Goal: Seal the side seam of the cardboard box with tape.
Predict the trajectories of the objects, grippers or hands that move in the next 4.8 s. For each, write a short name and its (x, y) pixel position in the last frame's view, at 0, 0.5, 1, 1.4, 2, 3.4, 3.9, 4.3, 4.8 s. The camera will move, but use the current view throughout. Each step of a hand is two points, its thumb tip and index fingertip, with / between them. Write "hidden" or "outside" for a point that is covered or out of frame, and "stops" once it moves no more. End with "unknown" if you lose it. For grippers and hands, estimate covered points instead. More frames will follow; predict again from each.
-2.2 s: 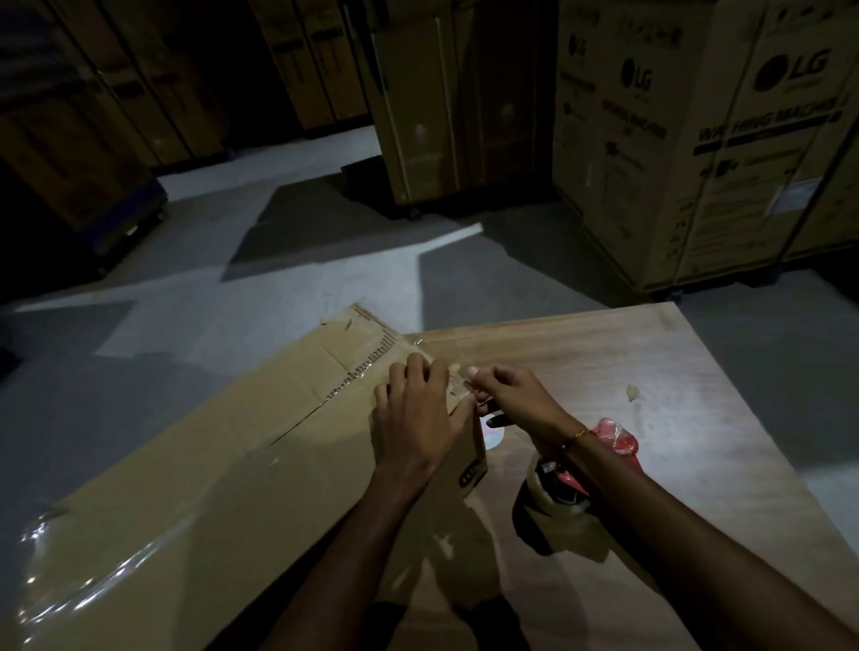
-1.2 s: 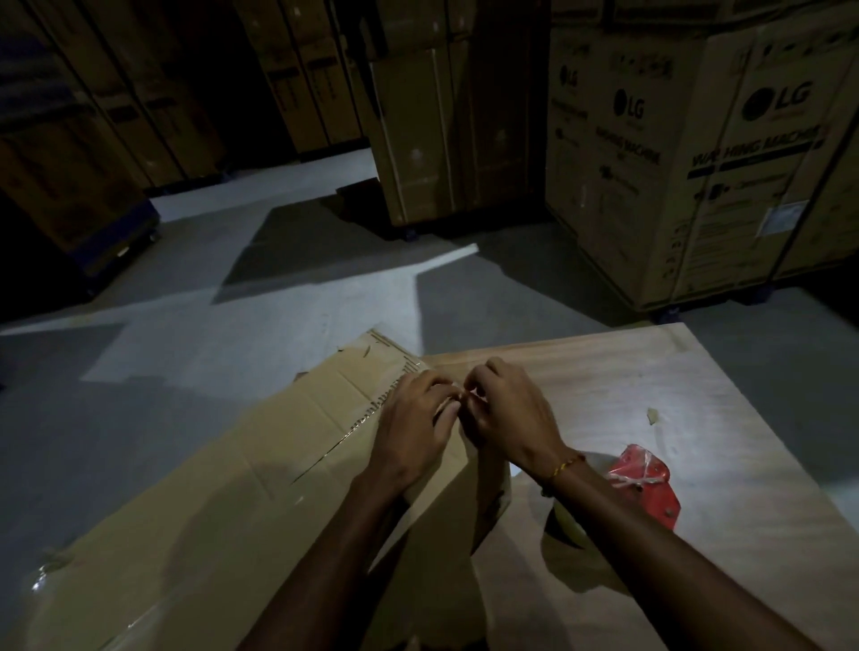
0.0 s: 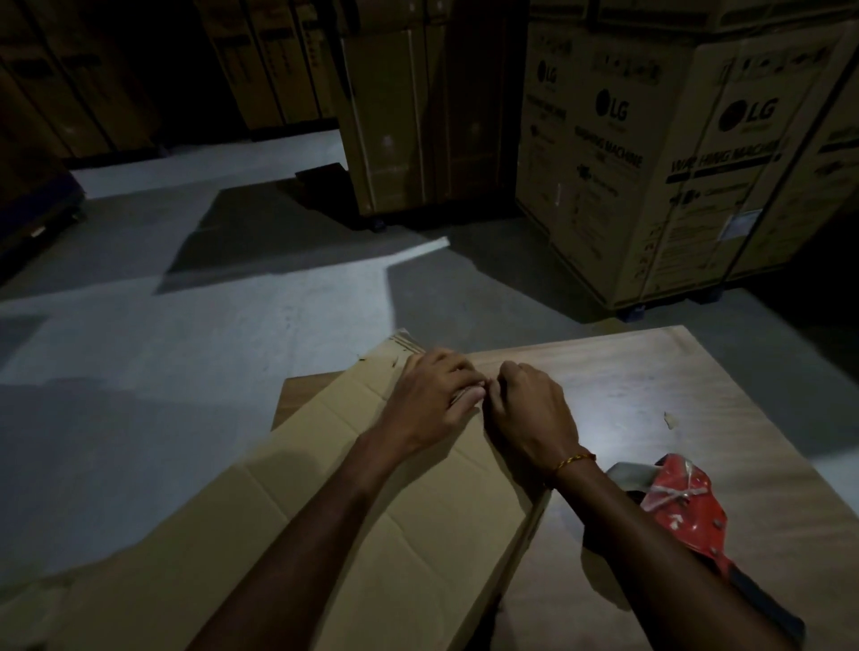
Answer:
brown cardboard box with clear tape: (315, 537) (320, 531) (328, 526) (332, 530) (330, 524) (356, 469) (337, 522) (308, 620) outside
left hand: (479, 387)/(481, 379) (426, 342)/(424, 352) (405, 331)/(388, 344) (401, 321)/(388, 340) (426, 341)/(419, 344) (387, 446)/(388, 400) (236, 524)/(210, 486) outside outside
right hand: (489, 377)/(499, 396) (491, 382)/(499, 398) (470, 394)/(467, 378) (440, 381)/(442, 373) (509, 394)/(502, 407) (438, 400)/(453, 374) (395, 581)/(448, 508) outside/(472, 585) outside

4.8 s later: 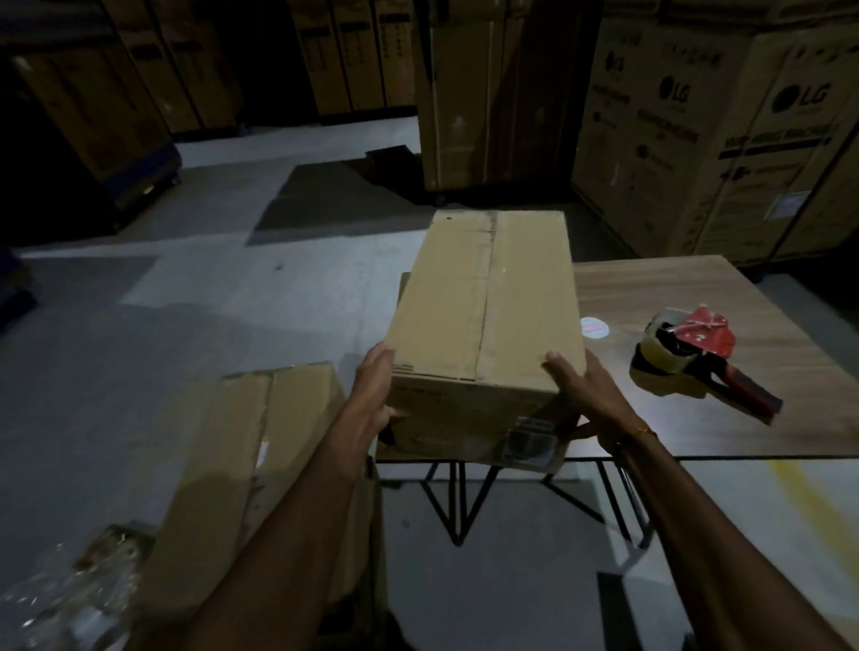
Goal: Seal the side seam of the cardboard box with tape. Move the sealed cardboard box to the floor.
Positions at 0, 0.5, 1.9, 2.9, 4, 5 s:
brown cardboard box with clear tape: (483, 336) (376, 367) (267, 423) (255, 429) stops
left hand: (389, 347)/(390, 343) (191, 440)/(201, 420) (8, 554)/(33, 534) outside outside outside
right hand: (546, 345)/(552, 343) (373, 439)/(394, 421) (232, 510)/(266, 488) outside outside outside

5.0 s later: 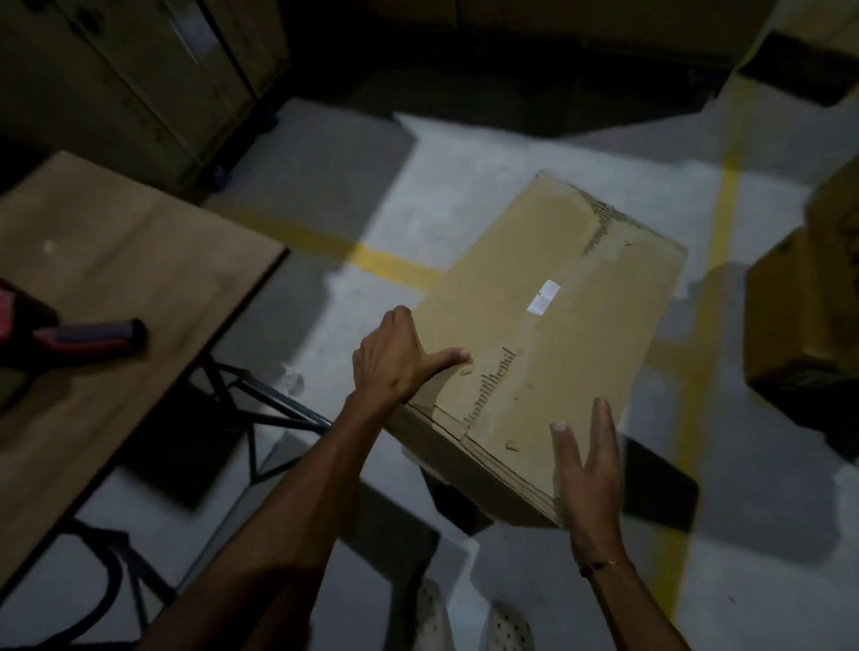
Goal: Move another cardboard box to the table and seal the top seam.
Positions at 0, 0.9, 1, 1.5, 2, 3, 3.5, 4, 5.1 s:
brown cardboard box with small white sticker: (530, 342) outside outside outside outside outside outside outside outside
red and black tape dispenser: (27, 338) (27, 338) (27, 338) (27, 338) (27, 338) (27, 338) (27, 338) (19, 345) outside

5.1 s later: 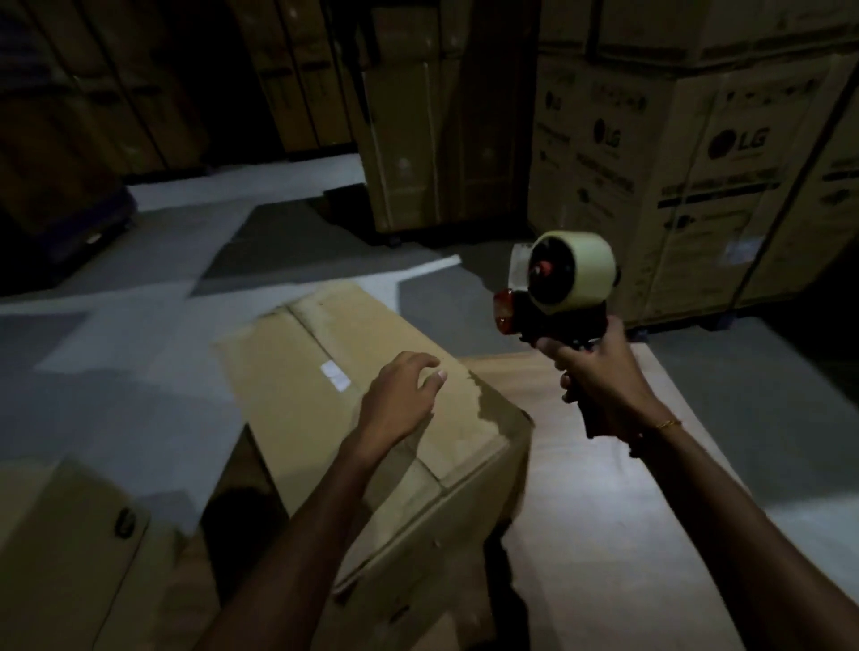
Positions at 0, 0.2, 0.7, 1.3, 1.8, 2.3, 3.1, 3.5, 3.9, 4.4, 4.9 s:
brown cardboard box with small white sticker: (376, 436) (376, 436) (374, 418) (395, 435) (452, 472) (465, 482) stops
red and black tape dispenser: (560, 302) (450, 266) (323, 252) (347, 278) (347, 290) (357, 294) (378, 364) (378, 368) (377, 366) (369, 366) (366, 376)
left hand: (442, 370)/(438, 363) (343, 347)/(341, 345) (265, 300)/(257, 296) (304, 340)/(279, 340) (278, 375)/(289, 376) (334, 352)/(350, 381) (301, 357)/(300, 370) (300, 363)/(301, 372) (304, 358)/(304, 368) (303, 362)/(304, 371) (309, 370)/(303, 378)
right hand: (541, 341)/(578, 317) (443, 308)/(472, 280) (320, 285)/(339, 263) (339, 310)/(366, 292) (344, 327)/(368, 300) (359, 342)/(384, 303) (395, 411)/(403, 361) (393, 417)/(407, 370) (392, 416)/(405, 365) (389, 415)/(400, 366) (390, 423)/(398, 352)

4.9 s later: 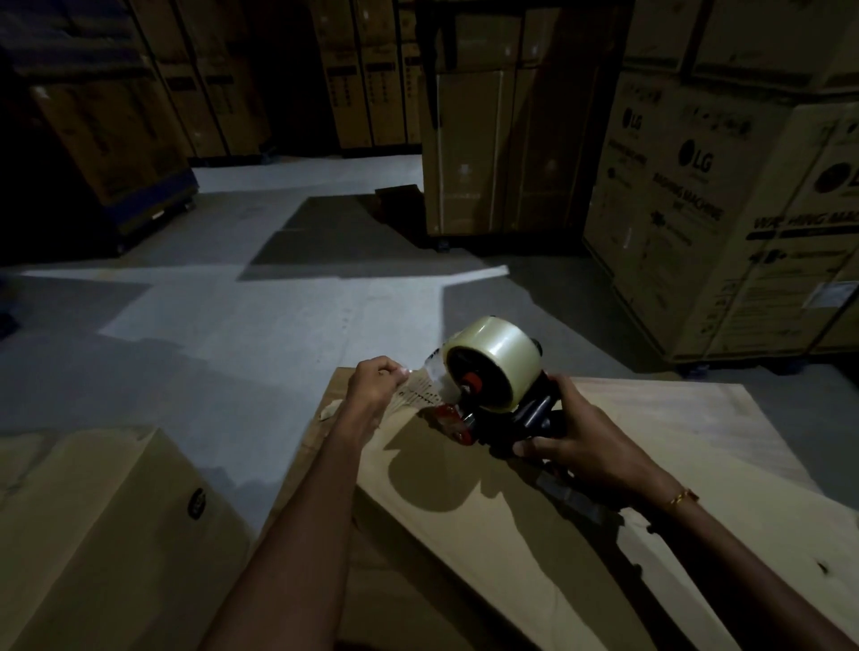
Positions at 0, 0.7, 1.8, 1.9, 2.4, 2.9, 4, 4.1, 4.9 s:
brown cardboard box with small white sticker: (577, 523) (577, 523) (577, 523) (577, 523) (577, 523) (589, 517) (590, 538) (585, 539) (546, 495)
red and black tape dispenser: (490, 393) (496, 397) (495, 397) (492, 397) (496, 400) (534, 421) (597, 452) (600, 455) (556, 404)
left hand: (405, 375)/(402, 383) (408, 379)/(404, 387) (415, 375)/(405, 400) (415, 374)/(409, 401) (410, 376)/(402, 394) (472, 412)/(432, 372) (468, 412)/(442, 375) (491, 438)/(466, 389) (485, 405)/(450, 355)
right hand: (517, 448)/(527, 372) (518, 451)/(532, 375) (520, 453)/(533, 385) (518, 452)/(532, 388) (534, 451)/(540, 387) (562, 477)/(582, 424) (643, 521)/(646, 453) (643, 523)/(649, 453) (580, 458)/(602, 409)

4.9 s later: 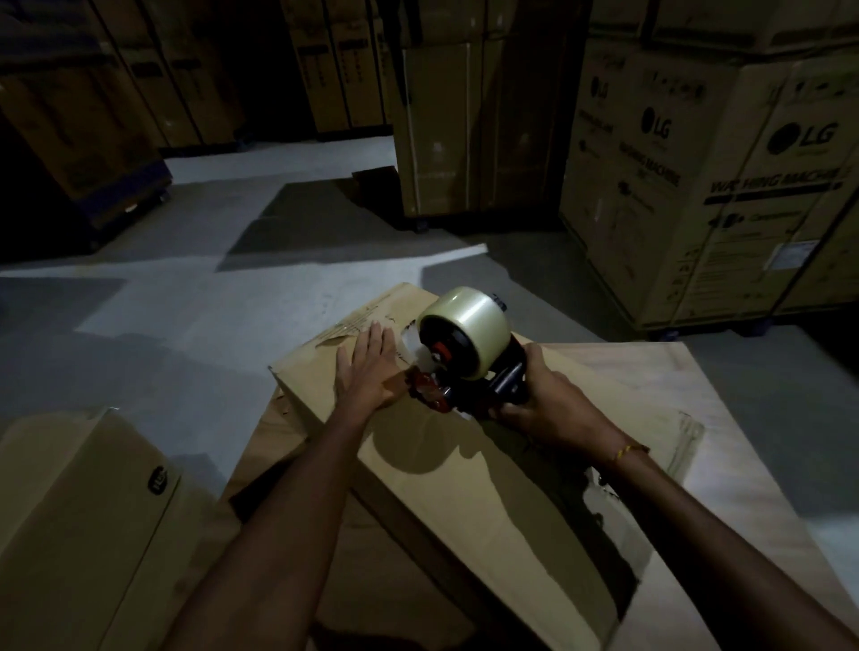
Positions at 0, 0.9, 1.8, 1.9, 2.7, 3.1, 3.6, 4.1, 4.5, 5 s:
brown cardboard box with small white sticker: (476, 450) (477, 448) (475, 460) (474, 457) (464, 436) (461, 438) (458, 432) (448, 390) stops
red and black tape dispenser: (466, 360) (471, 355) (513, 381) (512, 380) (518, 374) (560, 402) (550, 390) (515, 346) (506, 320) (510, 347)
left hand: (418, 369)/(386, 324) (424, 366)/(385, 322) (456, 401)/(422, 351) (456, 404)/(423, 352) (460, 369)/(421, 333) (485, 390)/(446, 348) (484, 405)/(456, 349) (464, 361)/(444, 322) (457, 358)/(444, 319) (464, 362)/(445, 324)
right hand: (485, 408)/(508, 362) (497, 405)/(509, 353) (543, 440)/(555, 381) (540, 438)/(555, 382) (558, 430)/(567, 376) (588, 468)/(601, 405) (571, 450)/(589, 396) (531, 400)/(549, 352) (528, 376)/(544, 322) (532, 399)/(546, 341)

